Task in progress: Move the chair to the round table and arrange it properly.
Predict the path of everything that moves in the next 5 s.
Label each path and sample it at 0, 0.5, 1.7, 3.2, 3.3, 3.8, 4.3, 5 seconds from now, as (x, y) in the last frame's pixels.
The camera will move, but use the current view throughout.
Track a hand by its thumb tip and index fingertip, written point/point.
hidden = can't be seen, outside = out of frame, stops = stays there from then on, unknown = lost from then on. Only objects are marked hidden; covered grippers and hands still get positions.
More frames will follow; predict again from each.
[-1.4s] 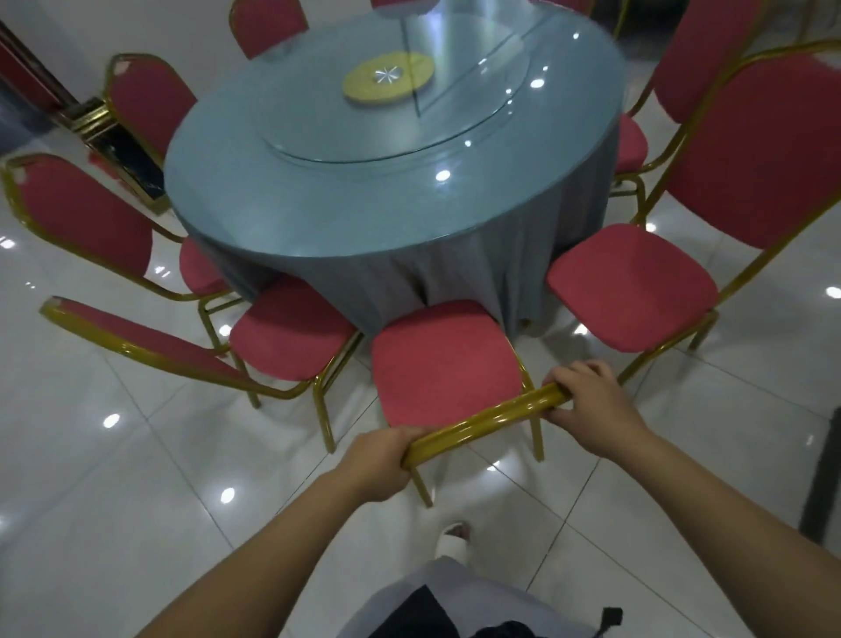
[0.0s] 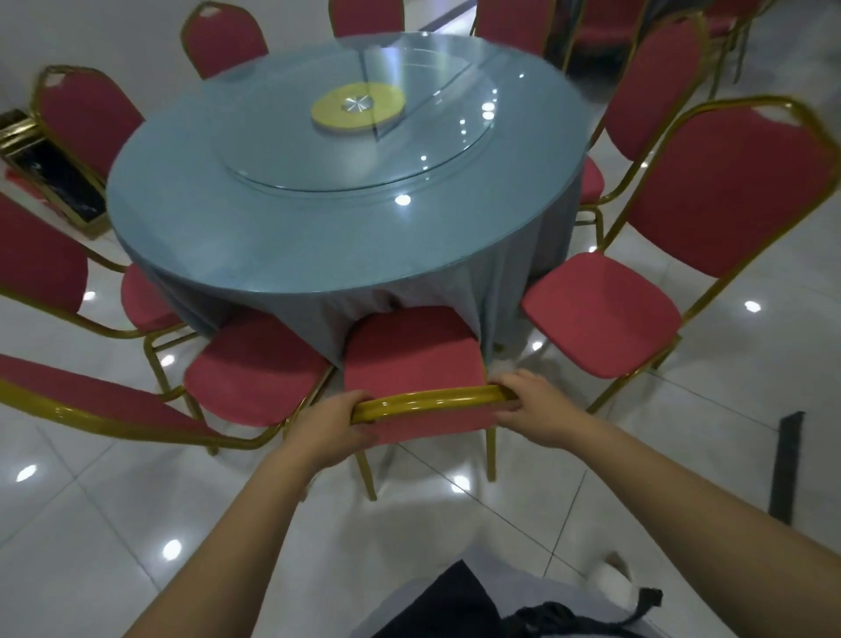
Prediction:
red chair with gold frame: (420, 381) (423, 409) stops
red chair with gold frame: (650, 276) (650, 276) (632, 258) (655, 262) (643, 263) (595, 255) (577, 247) (595, 260)
left hand: (376, 438)/(379, 412) (694, 364)/(662, 298) (834, 151)/(762, 147) (832, 227)/(812, 203) (811, 228)/(789, 211) (717, 222)/(710, 217) (678, 215)/(683, 209) (722, 224)/(715, 226)
right hand: (487, 415)/(485, 394) (802, 378)/(797, 329) outside outside/(825, 156) (818, 173)/(812, 160) (752, 155)/(754, 157) (725, 138)/(721, 147) (747, 152)/(747, 158)

